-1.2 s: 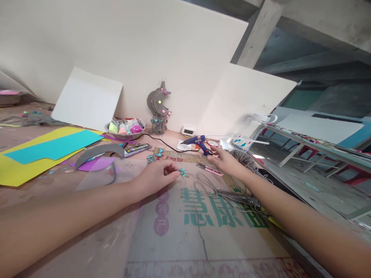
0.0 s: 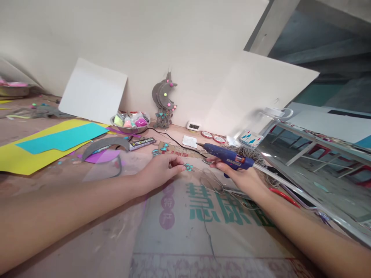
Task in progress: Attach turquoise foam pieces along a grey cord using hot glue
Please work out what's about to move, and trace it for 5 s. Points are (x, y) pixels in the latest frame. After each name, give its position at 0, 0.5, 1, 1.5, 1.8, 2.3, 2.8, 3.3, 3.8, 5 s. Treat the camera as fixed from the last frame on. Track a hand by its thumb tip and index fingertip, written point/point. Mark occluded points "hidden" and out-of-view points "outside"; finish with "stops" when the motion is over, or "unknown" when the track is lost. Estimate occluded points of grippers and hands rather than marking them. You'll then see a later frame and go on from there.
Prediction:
blue hot glue gun: (226, 155) (219, 171) (216, 172) stops
right hand: (216, 162)/(212, 162) (209, 178)/(214, 179) (206, 177)/(212, 177) (207, 178)/(210, 179) (207, 178)/(211, 179) (207, 177)/(211, 180) (208, 177)/(210, 177) (208, 177)/(209, 175) stops

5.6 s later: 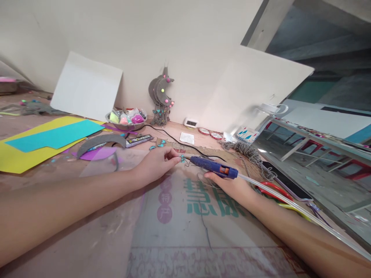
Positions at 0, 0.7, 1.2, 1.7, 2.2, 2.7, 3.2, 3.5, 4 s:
blue hot glue gun: (213, 167) (219, 158) (213, 129) (201, 133) stops
turquoise foam piece with grey cord: (183, 159) (183, 159) (183, 160) (183, 161) (184, 159) (185, 164) (187, 167) (185, 166) (183, 164)
left hand: (180, 158)/(178, 162) (181, 159)/(177, 162) (181, 160)/(178, 164) (182, 160)/(178, 164) (182, 159)/(178, 163) (182, 164)/(180, 168) (183, 166)/(181, 170) (182, 165)/(184, 169) (188, 169)/(186, 169)
right hand: (205, 172)/(206, 169) (212, 163)/(213, 169) (208, 134)/(210, 135) (202, 142)/(206, 141) (194, 161)/(202, 160) (193, 166)/(193, 165) (191, 165)/(188, 169) (190, 166)/(190, 176) (188, 167)/(189, 175)

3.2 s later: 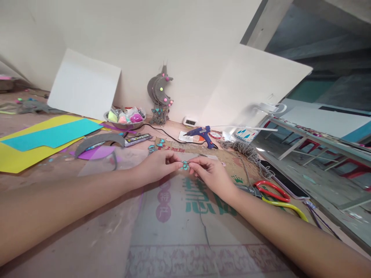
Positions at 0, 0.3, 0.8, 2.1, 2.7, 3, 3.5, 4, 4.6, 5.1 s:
left hand: (182, 165)/(179, 169) (181, 164)/(183, 168) (187, 168)/(185, 168) (181, 163)/(176, 172) (182, 168)/(180, 175) (184, 170)/(187, 173) (182, 164)/(183, 171) (182, 164)/(182, 172) (184, 170)/(187, 172) (184, 168)/(185, 174)

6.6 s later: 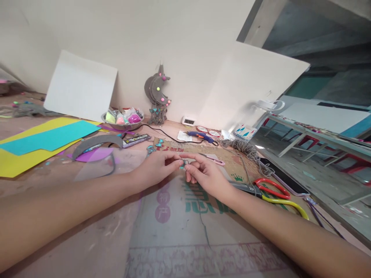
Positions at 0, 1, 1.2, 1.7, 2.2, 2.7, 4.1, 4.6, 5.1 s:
left hand: (182, 162)/(180, 171) (185, 169)/(187, 171) (185, 169)/(186, 171) (182, 164)/(186, 171) (184, 163)/(185, 173) (184, 165)/(189, 173) (184, 164)/(184, 163) (183, 161)/(183, 168) (183, 164)/(181, 171)
right hand: (186, 166)/(179, 156) (187, 162)/(189, 165) (186, 163)/(188, 165) (189, 162)/(187, 164) (187, 164)/(184, 159) (187, 164)/(187, 162) (187, 162)/(188, 165) (187, 162)/(187, 167) (203, 147)/(202, 156)

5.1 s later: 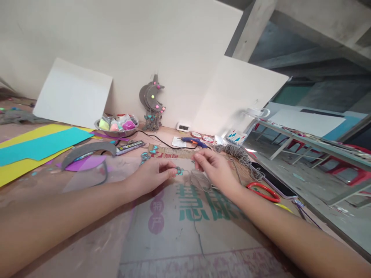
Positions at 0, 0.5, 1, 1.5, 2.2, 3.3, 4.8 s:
blue hot glue gun: (195, 141) (195, 141) (193, 133) (192, 132) (190, 136) stops
pink thread snips: (207, 168) (207, 168) (207, 168) (207, 168) (207, 168) (207, 168) (197, 164)
right hand: (196, 153)/(195, 162) (202, 136)/(205, 141) (197, 137)/(197, 137) (195, 142)/(196, 137) (194, 146)/(195, 140) (182, 169)/(182, 174) (197, 159)/(195, 157)

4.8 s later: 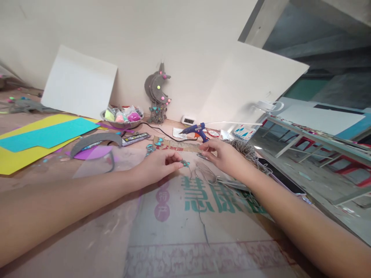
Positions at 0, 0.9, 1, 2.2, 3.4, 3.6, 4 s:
pink thread snips: (205, 157) (199, 156) (197, 158) stops
right hand: (204, 152)/(201, 150) (200, 159)/(189, 146) (199, 160)/(189, 149) (197, 164)/(187, 158) (198, 164)/(188, 158) (199, 163)/(190, 155) (199, 163)/(190, 155)

